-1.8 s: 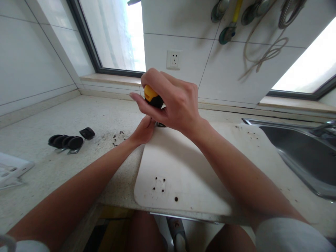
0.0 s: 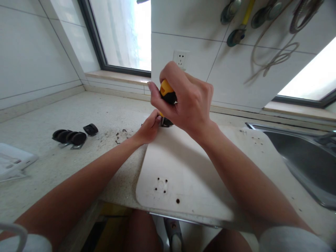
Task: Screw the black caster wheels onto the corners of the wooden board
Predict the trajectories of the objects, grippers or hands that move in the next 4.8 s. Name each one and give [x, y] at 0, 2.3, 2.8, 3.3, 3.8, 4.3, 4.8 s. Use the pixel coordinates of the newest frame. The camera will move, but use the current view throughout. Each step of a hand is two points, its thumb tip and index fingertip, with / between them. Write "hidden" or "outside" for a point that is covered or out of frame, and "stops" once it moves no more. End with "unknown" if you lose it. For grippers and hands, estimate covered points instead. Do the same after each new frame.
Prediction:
yellow and black screwdriver: [167, 98] [164, 98] [160, 96] [165, 97] [164, 99] stops
right hand: [150, 82]/[158, 86] [149, 86]/[144, 76] [151, 92]/[133, 70] [152, 90]/[147, 79] [147, 84]/[147, 78] [152, 84]/[137, 68] [149, 84]/[143, 80]

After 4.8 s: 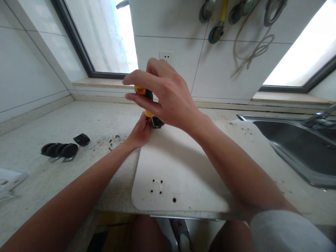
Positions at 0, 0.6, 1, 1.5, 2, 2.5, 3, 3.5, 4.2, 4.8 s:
yellow and black screwdriver: [147, 102] [144, 101] [145, 101] [144, 102] [145, 102] [146, 101] [147, 101] [146, 102] [254, 27] [208, 157]
right hand: [128, 89]/[125, 85] [139, 94]/[127, 86] [135, 94]/[131, 88] [132, 100]/[128, 91] [133, 106]/[134, 96] [136, 106]/[135, 91] [140, 111]/[141, 89] [137, 114]/[132, 92] unknown

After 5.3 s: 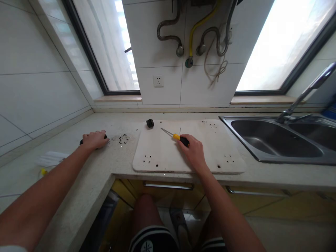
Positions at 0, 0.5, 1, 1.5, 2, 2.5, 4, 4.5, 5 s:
yellow and black screwdriver: [178, 138] [178, 138] [178, 137] [179, 137] [181, 151] [160, 143] [151, 140] [154, 139] [160, 143]
black caster wheel: [109, 135] [114, 134] [142, 156] stops
right hand: [179, 140]/[178, 137] [179, 141]/[179, 138] [179, 140]/[180, 137] [179, 139]/[185, 138] [180, 143]/[187, 144] [156, 134]/[161, 134] [145, 134]/[147, 132] [148, 133]/[151, 131] [155, 136]/[159, 136]

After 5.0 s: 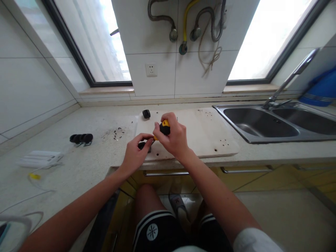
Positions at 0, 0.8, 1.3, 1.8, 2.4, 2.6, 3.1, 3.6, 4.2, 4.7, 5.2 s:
yellow and black screwdriver: [162, 131] [179, 135] [180, 135] [180, 135] [180, 135] [183, 134] [181, 137] [180, 138] stops
small dark screw: [153, 139] [149, 140] [149, 138] [150, 138] [150, 140] [151, 136] [153, 140] [153, 144] [152, 145] stops
left hand: [153, 139]/[154, 138] [148, 139]/[148, 139] [148, 139]/[148, 139] [149, 140]/[148, 140] [150, 141]/[149, 138] [153, 148]/[150, 133] [146, 152]/[148, 147] [148, 152]/[147, 149] stops
right hand: [156, 124]/[160, 123] [189, 124]/[193, 129] [190, 124]/[194, 129] [190, 124]/[194, 129] [190, 123]/[194, 130] [196, 123]/[199, 130] [192, 124]/[197, 131] [190, 125]/[196, 131] [187, 126]/[194, 131] stops

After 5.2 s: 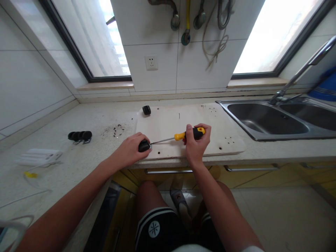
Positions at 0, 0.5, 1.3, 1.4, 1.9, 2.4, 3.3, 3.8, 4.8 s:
yellow and black screwdriver: [181, 137] [154, 127] [137, 130] [136, 130] [138, 125] [137, 127] [144, 123] [151, 124] [124, 124]
right hand: [188, 124]/[196, 129] [143, 119]/[149, 118] [131, 129]/[130, 130] [132, 133]/[131, 132] [131, 129]/[133, 116] [130, 130]/[126, 114] [137, 127]/[136, 111] [139, 123]/[150, 109] [116, 123]/[100, 104]

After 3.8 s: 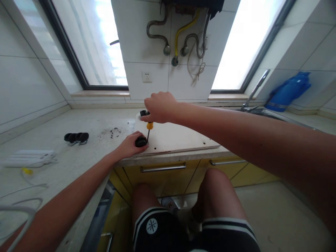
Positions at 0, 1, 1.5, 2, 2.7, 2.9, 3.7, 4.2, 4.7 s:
yellow and black screwdriver: [150, 122] [129, 121] [131, 112] [136, 110] [137, 112] [135, 114] [151, 116] [146, 117] [141, 117]
right hand: [142, 120]/[150, 111] [125, 118]/[113, 104] [130, 112]/[125, 114] [132, 110]/[132, 121] [132, 112]/[131, 113] [127, 113]/[123, 106] [151, 107]/[136, 112] unknown

